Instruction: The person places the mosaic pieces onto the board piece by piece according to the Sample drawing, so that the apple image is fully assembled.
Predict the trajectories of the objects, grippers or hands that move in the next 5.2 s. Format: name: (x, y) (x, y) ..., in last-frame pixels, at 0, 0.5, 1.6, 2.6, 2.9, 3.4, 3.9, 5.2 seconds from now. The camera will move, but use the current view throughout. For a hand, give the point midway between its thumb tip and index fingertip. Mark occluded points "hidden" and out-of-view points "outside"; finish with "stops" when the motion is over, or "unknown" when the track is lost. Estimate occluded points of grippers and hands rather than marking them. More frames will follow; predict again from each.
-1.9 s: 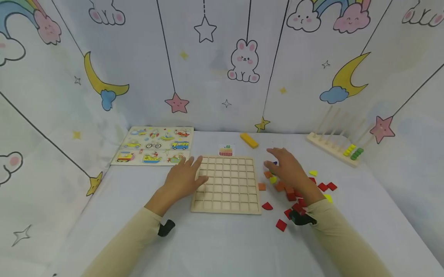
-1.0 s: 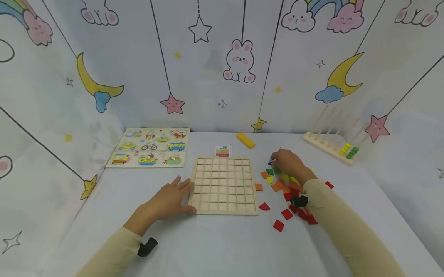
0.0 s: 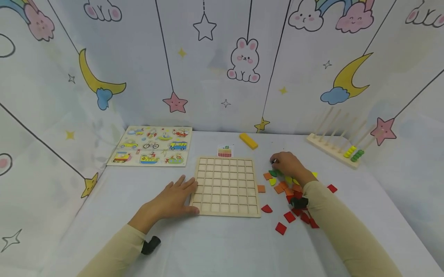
dark blue quarter-circle tile: (273, 162) (274, 162) (252, 152) (216, 166) stops
right hand: (273, 165) (275, 164) (254, 153) (217, 169) (217, 169) (240, 158) (296, 169) (298, 159)

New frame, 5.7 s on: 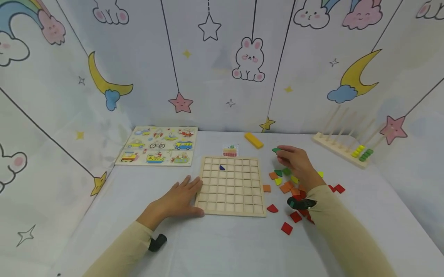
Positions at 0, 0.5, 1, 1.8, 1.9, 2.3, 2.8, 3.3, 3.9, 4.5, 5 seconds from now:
green quarter-circle tile: (275, 150) (234, 158) (230, 161) stops
green square tile: (287, 172) (287, 172) (287, 172) (287, 172) (287, 172) (286, 171) (286, 164) (279, 158) (248, 158) (238, 161) (239, 162)
right hand: (280, 150) (236, 157) (231, 159) (283, 157) (291, 166) (290, 173) (289, 167) (282, 158) (251, 158) (241, 162) (260, 159)

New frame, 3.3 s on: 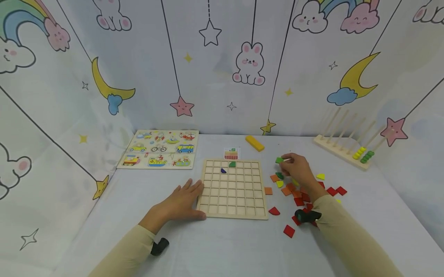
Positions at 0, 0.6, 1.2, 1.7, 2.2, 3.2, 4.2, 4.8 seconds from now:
green square tile: (280, 160) (249, 160) (239, 164) stops
green quarter-circle tile: (280, 175) hidden hidden hidden (280, 174) (280, 170) (269, 161) (241, 170)
right hand: (282, 160) (252, 161) (242, 165) (261, 161) (283, 174) (280, 172) (272, 159) (244, 167)

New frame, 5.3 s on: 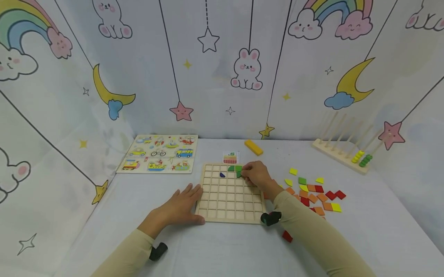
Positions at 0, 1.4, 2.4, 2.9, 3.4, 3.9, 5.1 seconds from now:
green square tile: (302, 181) hidden (301, 181) (298, 166) (284, 162) (238, 169) (231, 175)
right hand: (242, 172) (282, 162) (303, 181) (302, 164) (284, 162) (238, 169) (243, 166)

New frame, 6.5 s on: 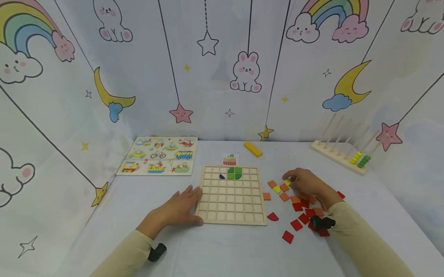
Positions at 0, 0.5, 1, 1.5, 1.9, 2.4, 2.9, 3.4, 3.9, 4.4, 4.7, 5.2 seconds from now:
yellow mosaic tile: (288, 182) (287, 180) (287, 168) (272, 161) (250, 162) (218, 172) (206, 181) stops
right hand: (289, 183) (289, 182) (288, 167) (272, 160) (250, 162) (219, 173) (206, 182) (207, 183) (208, 182) (261, 160) (297, 170) (297, 175)

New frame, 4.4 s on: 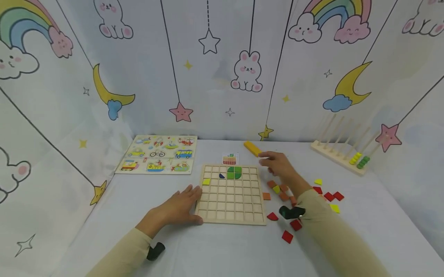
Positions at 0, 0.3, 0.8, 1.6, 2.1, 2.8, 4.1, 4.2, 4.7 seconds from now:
yellow mosaic tile: (292, 173) (292, 173) (292, 173) (279, 164) (247, 165) (214, 182) stops
yellow mosaic tile: (276, 189) (276, 189) (276, 189) (276, 189) (276, 189) (276, 189) (278, 187) (278, 186) (278, 170)
right hand: (261, 160) (297, 171) (297, 175) (281, 166) (249, 168) (218, 183) (276, 189) (276, 188) (275, 171)

